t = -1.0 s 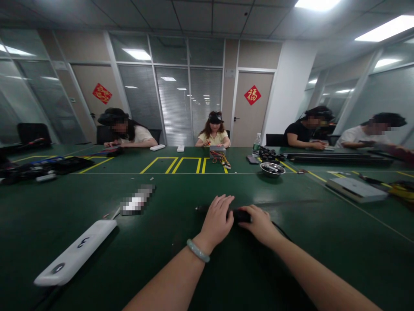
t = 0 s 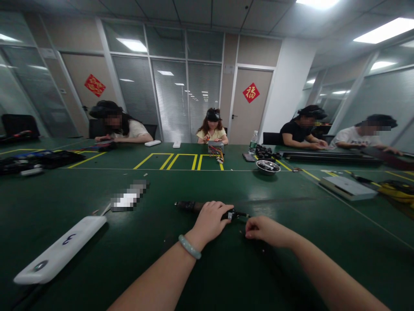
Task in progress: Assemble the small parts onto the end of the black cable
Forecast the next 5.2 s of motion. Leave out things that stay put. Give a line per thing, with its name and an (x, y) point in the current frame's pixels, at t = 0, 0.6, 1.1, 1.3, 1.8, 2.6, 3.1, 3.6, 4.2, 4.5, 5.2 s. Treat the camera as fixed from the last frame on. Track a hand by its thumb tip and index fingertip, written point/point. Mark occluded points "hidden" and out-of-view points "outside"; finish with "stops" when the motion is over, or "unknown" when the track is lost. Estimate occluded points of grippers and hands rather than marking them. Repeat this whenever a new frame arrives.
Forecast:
black electric screwdriver with cable: (210, 210) (198, 211) (196, 210) stops
left hand: (198, 221)/(202, 207) (190, 220)/(193, 207) (196, 221)/(196, 213) (192, 224)/(195, 218) stops
right hand: (217, 237)/(215, 236) (210, 221)/(208, 222) (203, 221)/(204, 222) stops

